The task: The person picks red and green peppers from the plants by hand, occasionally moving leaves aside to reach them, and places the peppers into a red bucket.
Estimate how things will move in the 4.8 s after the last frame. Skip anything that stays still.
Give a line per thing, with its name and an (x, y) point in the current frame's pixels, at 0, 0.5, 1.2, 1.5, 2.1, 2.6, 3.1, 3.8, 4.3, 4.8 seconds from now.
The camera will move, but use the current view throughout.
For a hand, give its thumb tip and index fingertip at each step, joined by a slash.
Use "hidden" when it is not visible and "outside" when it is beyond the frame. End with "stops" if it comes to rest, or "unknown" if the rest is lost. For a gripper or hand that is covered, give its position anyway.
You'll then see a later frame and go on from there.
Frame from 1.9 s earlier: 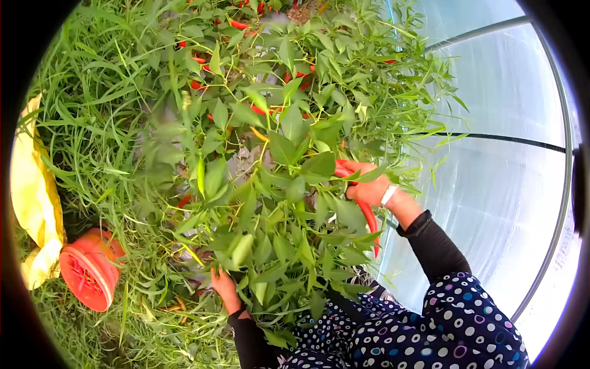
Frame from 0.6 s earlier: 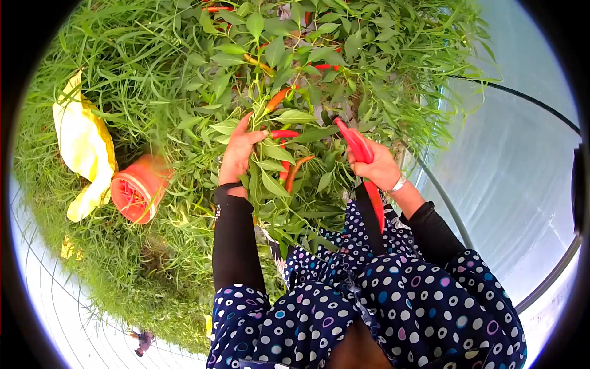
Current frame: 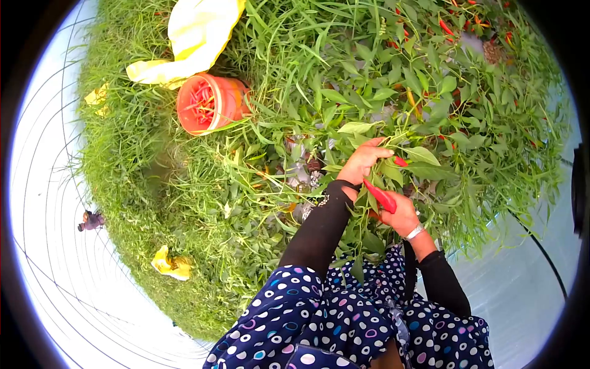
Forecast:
bunch of long red peppers: (382, 198) (405, 241) hidden hidden hidden hidden hidden hidden hidden hidden
handful of red peppers: hidden hidden hidden hidden (390, 177) (369, 222) (358, 233) (367, 228) (372, 225) (396, 209)
leafy pepper plant: (396, 143) (397, 138) (389, 174) (393, 154) (389, 149) (383, 143) (382, 145) (385, 118) (385, 127) (390, 134)
left hand: (392, 151)/(392, 139) (389, 155)/(388, 141) (387, 164)/(385, 147) (378, 159)/(379, 150) (384, 155)/(384, 151) (385, 145)/(384, 141) (383, 149)/(382, 143) (388, 132)/(388, 110) (382, 191)/(396, 182) (378, 174)/(384, 170)
right hand: (384, 212)/(380, 198) (397, 261)/(397, 244) (182, 126)/(190, 117) (424, 143)/(422, 137) (383, 177)/(391, 177) (367, 221)/(369, 214) (354, 233)/(358, 226) (388, 206)/(387, 208) (369, 224)/(371, 214) (398, 197)/(396, 201)

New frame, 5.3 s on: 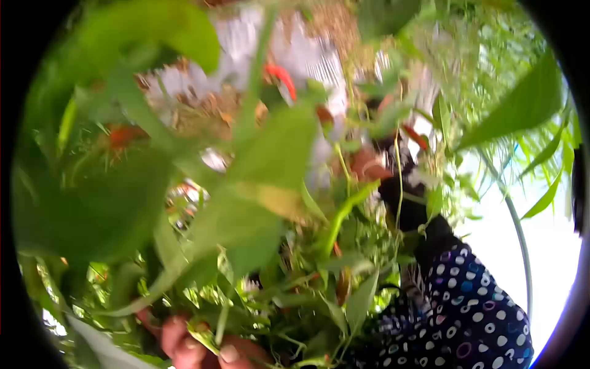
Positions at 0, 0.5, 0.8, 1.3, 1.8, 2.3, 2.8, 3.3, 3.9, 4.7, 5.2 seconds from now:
handful of red peppers: (383, 164) (379, 156) outside outside (133, 351) (139, 345) (143, 340) (135, 332) (136, 331) (148, 321) (139, 319)
leafy pepper plant: (138, 249) hidden hidden (57, 265) (54, 281) (38, 265) stops
left hand: (207, 350)/(173, 334) outside/(137, 329) outside/(117, 290) outside/(146, 292) outside/(136, 327) (139, 357)/(131, 315) (142, 351)/(134, 310) (139, 345)/(134, 310) (140, 341)/(133, 311) (151, 335)/(158, 305) (141, 332)/(147, 310)
right hand: (347, 168)/(348, 157) (392, 128)/(385, 110) (470, 368)/(510, 200) outside outside unknown

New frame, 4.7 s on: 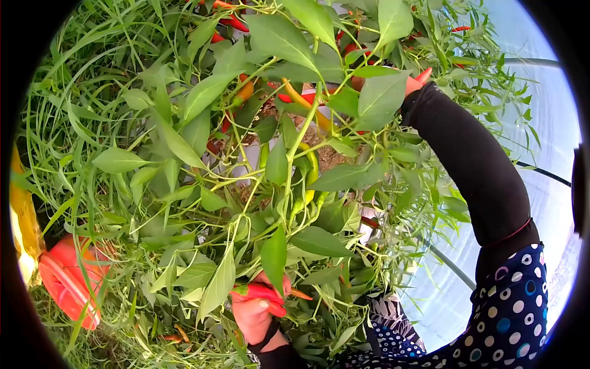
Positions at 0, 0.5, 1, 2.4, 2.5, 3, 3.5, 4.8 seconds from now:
handful of red peppers: (261, 296) (253, 296) (257, 295) (259, 301) (263, 299) (270, 322) outside hidden
handful of red and orange peppers: (418, 80) (427, 111) (468, 80) (409, 155) (408, 173) (446, 203) (458, 217) hidden
left hand: (266, 304)/(275, 280) (258, 303)/(269, 282) (263, 302)/(270, 286) (268, 304)/(274, 287) (270, 303)/(273, 286) (270, 318)/(273, 299) outside unknown
right hand: (363, 96)/(355, 86) (415, 102)/(409, 86) (460, 34)/(451, 35) (366, 115)/(365, 95) (385, 106)/(375, 88) (424, 216)/(426, 193) (455, 224)/(455, 205) unknown

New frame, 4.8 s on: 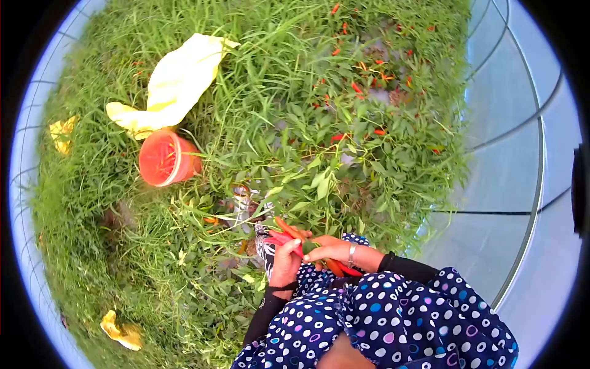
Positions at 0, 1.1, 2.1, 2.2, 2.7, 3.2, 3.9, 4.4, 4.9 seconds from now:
handful of red peppers: (284, 243) (279, 241) (147, 167) hidden hidden hidden hidden hidden hidden
handful of red and orange peppers: (318, 253) (293, 240) (152, 166) hidden hidden hidden hidden hidden hidden
left hand: (297, 240)/(297, 231) (280, 237)/(288, 223) (125, 184)/(135, 187) (134, 183)/(142, 184) (234, 206)/(237, 204) (215, 214)/(218, 211) (213, 208)/(217, 207) (217, 207)/(220, 206) (212, 205)/(215, 203)
right hand: (306, 257)/(306, 258) (273, 210)/(275, 195) (281, 227)/(282, 221) (282, 229)/(282, 222) (251, 188)/(248, 189) (252, 191)/(250, 190) (268, 197)/(267, 196) (217, 159)/(217, 157) (235, 193)/(233, 194)

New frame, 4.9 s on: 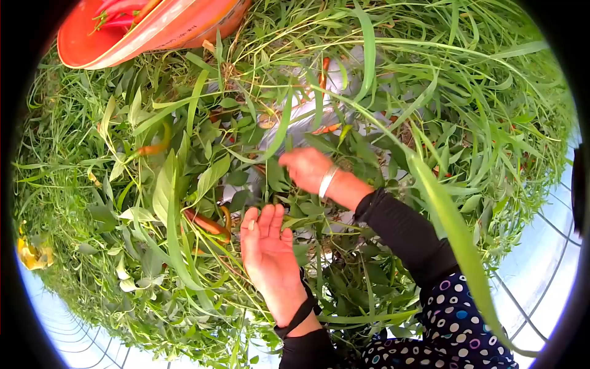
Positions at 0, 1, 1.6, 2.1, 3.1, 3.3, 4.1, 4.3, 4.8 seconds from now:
orange-red pepper: (324, 74) (351, 71) (344, 80) (368, 122) (417, 259) (424, 257) (404, 256) stops
leafy pepper plant: (451, 287) (451, 287) (451, 287) (451, 287) (451, 287) (435, 241) (412, 234) (414, 232) (417, 233)
left hand: (249, 225)/(254, 210) (279, 223)/(283, 205) (280, 222)/(283, 206) (253, 215)/(260, 196) (420, 244)/(416, 233) (426, 248)/(424, 233) (406, 263)/(404, 253) stops
right hand: (294, 168)/(286, 164) (349, 94)/(354, 86) (346, 83)/(339, 75) (329, 85)/(329, 79) (498, 194)/(501, 184) (457, 232)/(461, 222) (498, 204)/(500, 195) (479, 198)/(476, 190) (473, 209)/(471, 202)

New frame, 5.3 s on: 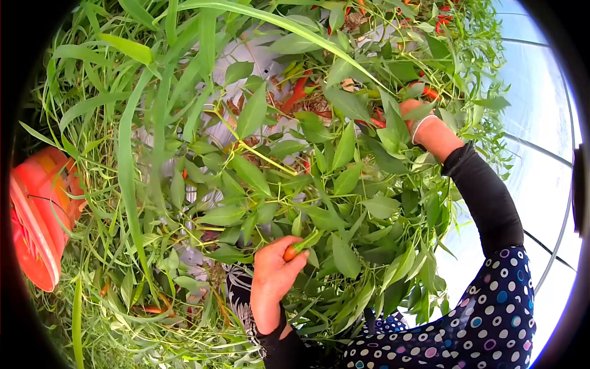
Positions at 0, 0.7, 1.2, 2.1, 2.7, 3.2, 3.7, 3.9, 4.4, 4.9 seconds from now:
orange-red pepper: (290, 253) (286, 252) (281, 249) (253, 267) (263, 272) (277, 297) (290, 319) outside outside (487, 216)
red pepper with green stem: (372, 121) (374, 92) (413, 108) (233, 243) hidden hidden (253, 320) outside outside (489, 210)
leafy pepper plant: (323, 203) (321, 200) (315, 191) (329, 206) (333, 165) (377, 169) (377, 169) (371, 166) (352, 152) (366, 165)
left hand: (306, 254)/(299, 243) (302, 253)/(295, 243) (300, 247)/(294, 237) (210, 261)/(212, 231) (244, 259)/(234, 239) (280, 264)/(251, 245) (261, 332)/(232, 301) outside outside (486, 232)/(483, 221)
right hand: (400, 124)/(402, 120) (400, 114)/(401, 106) (413, 83)/(414, 81) (359, 201)/(348, 177) (292, 257)/(272, 243) (287, 284)/(284, 274) (504, 144)/(497, 135) (437, 200)/(432, 177) (412, 227)/(415, 197) (445, 240)/(428, 213)

